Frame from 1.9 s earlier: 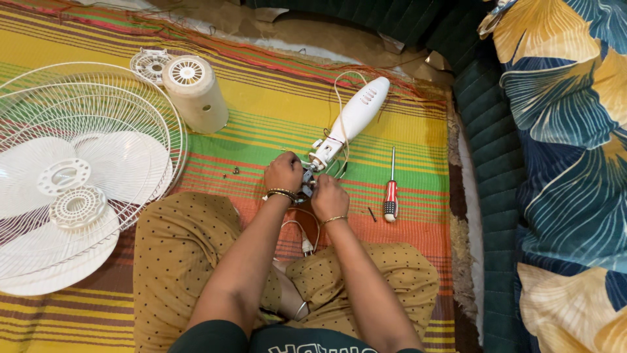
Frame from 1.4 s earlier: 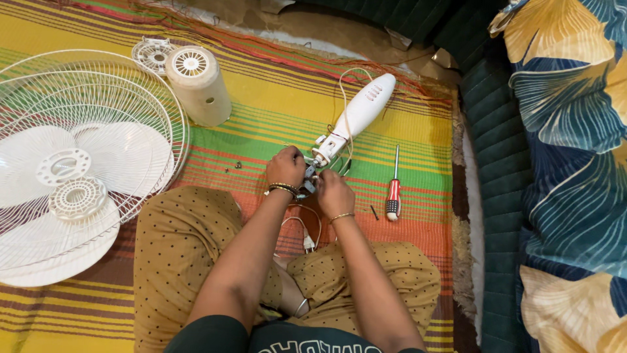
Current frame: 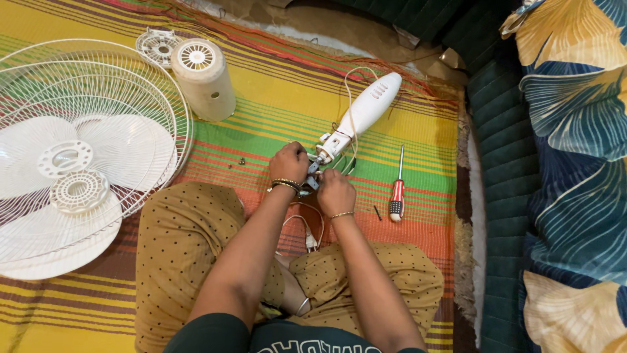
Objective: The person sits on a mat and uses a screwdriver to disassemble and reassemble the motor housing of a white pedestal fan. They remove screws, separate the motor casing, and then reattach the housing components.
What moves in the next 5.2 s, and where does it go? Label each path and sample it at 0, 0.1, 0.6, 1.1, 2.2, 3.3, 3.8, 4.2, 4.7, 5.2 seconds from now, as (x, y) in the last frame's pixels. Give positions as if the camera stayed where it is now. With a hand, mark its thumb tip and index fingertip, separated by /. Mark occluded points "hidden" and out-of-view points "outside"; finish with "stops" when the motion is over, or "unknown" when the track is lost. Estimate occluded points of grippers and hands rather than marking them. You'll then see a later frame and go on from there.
white fan column with attached motor and cord: (349, 127) (348, 127) (348, 128) (347, 128) (345, 129) (355, 139) (355, 142) (354, 143) (353, 144) (339, 135)
left hand: (302, 152)/(301, 151) (301, 151)/(301, 152) (302, 152)/(302, 152) (302, 154)/(303, 154) (302, 156)/(302, 156) (319, 188)/(320, 158) (319, 176)/(314, 174) (313, 190)/(315, 178) (310, 193)/(310, 181) (310, 197)/(309, 184)
right hand: (323, 179)/(327, 178) (321, 177)/(326, 178) (323, 177)/(325, 174) (323, 176)/(326, 177) (321, 177)/(321, 171) (342, 183)/(341, 181) (338, 199)/(335, 197) (340, 203)/(337, 200) (335, 201)/(335, 198) (334, 185)/(333, 188)

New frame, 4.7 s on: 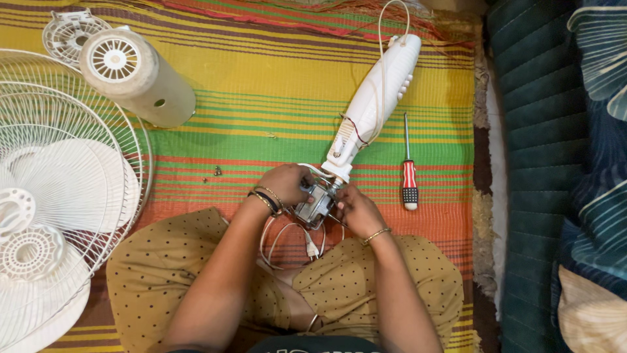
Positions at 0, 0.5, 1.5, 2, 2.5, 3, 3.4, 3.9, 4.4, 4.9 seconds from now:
white fan column with attached motor and cord: (354, 130) (335, 123) (331, 121) (330, 122) (330, 124) (330, 118) stops
left hand: (310, 202)/(307, 185) (311, 207)/(307, 187) (317, 204)/(314, 181) (318, 220)/(311, 185) (321, 238)/(304, 185) (319, 219)/(304, 177) stops
right hand: (340, 203)/(339, 198) (336, 185)/(336, 188) (336, 195)/(338, 195) (335, 185)/(337, 204) (339, 190)/(337, 194) (337, 187)/(336, 192) (332, 195)/(335, 192) (334, 192)/(334, 187) (336, 184)/(332, 195) (340, 182)/(335, 194)

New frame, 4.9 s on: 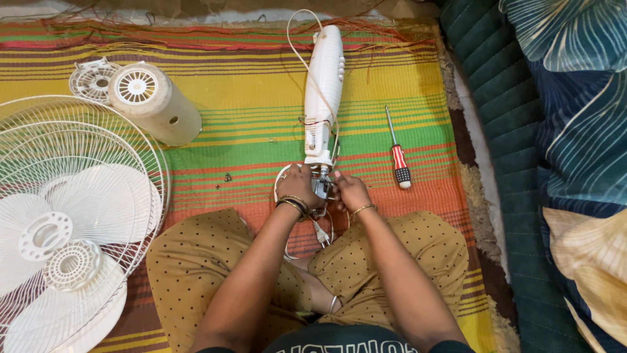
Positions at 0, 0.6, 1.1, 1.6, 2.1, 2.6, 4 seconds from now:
left hand: (323, 206)/(304, 171) (325, 203)/(303, 170) (323, 203)/(305, 170) (325, 204)/(308, 170) (325, 205)/(306, 169) (326, 202)/(307, 169) (311, 188)/(312, 183)

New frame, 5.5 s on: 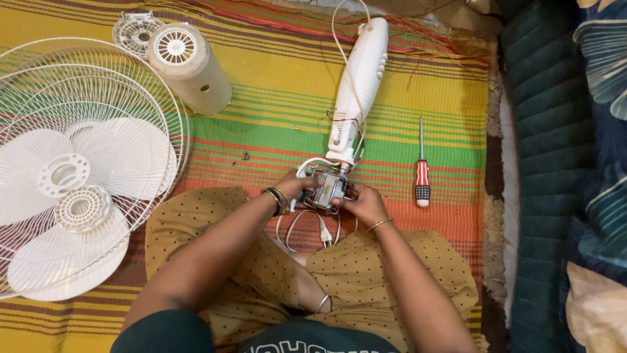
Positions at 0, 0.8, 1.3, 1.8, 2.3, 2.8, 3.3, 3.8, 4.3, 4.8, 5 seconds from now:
right hand: (334, 203)/(342, 192) (324, 194)/(338, 182) (327, 189)/(336, 180) (327, 191)/(345, 178) (333, 190)/(338, 180) (336, 190)/(343, 179) (329, 209)/(349, 173) (348, 193)/(358, 186) (339, 203)/(339, 207) (334, 202)/(335, 206) (337, 198)/(334, 207)

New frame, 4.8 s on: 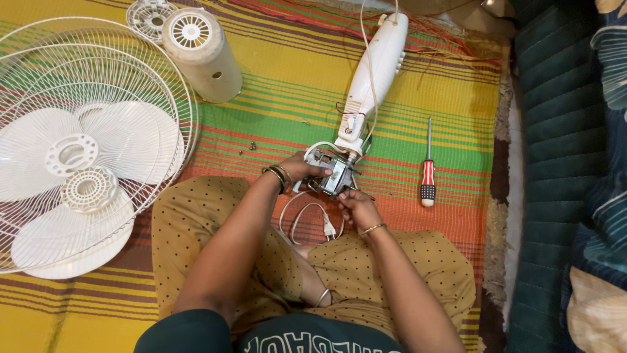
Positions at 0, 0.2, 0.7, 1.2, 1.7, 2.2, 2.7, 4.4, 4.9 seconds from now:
right hand: (341, 195)/(342, 200) (345, 192)/(341, 200) (341, 195)/(338, 204) (343, 196)/(346, 197) (361, 178)/(361, 176) (361, 174)/(358, 179) (361, 172)/(361, 175) (363, 170)/(363, 172) (341, 195)/(348, 178)

